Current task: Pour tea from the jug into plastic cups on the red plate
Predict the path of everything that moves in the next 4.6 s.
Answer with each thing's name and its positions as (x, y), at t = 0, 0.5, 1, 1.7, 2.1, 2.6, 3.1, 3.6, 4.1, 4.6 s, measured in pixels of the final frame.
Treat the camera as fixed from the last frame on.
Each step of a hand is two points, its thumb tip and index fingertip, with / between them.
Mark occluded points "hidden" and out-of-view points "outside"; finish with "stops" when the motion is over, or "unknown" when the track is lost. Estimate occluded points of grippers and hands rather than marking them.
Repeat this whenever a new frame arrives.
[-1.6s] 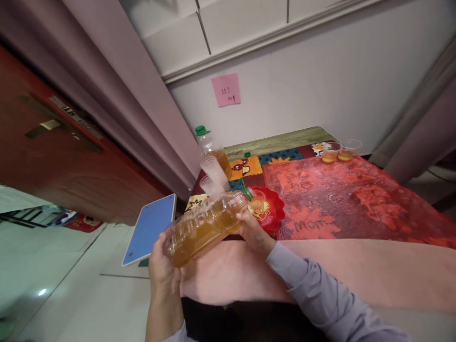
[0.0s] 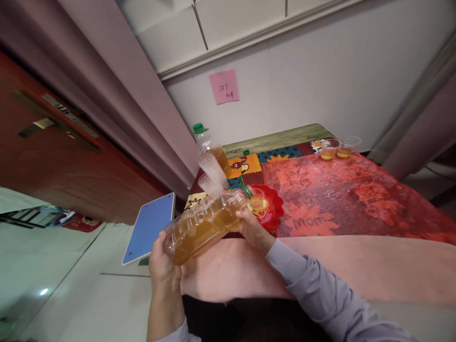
open clear tea jug with green handle: (205, 226) (205, 226) (206, 225) (210, 221) (206, 222) (207, 210) (200, 216) stops
clear plastic cup: (256, 199) (256, 199) (256, 199) (256, 199) (256, 199) (254, 202) (253, 202) (304, 149) (310, 149) (310, 152)
left hand: (167, 231)/(172, 227) (167, 231)/(173, 226) (168, 229)/(172, 226) (181, 231)/(189, 223) (187, 221)/(180, 210) (194, 230)/(191, 201) (184, 231)/(183, 203) (180, 231)/(179, 206) (185, 229)/(181, 205) (183, 234)/(180, 207)
right hand: (234, 211)/(227, 199) (234, 211)/(227, 199) (235, 211)/(228, 199) (226, 217)/(229, 195) (217, 220)/(222, 200) (239, 206)/(241, 181) (250, 203)/(252, 188) (296, 152)/(303, 143) (306, 150)/(313, 143) (308, 118)/(316, 113)

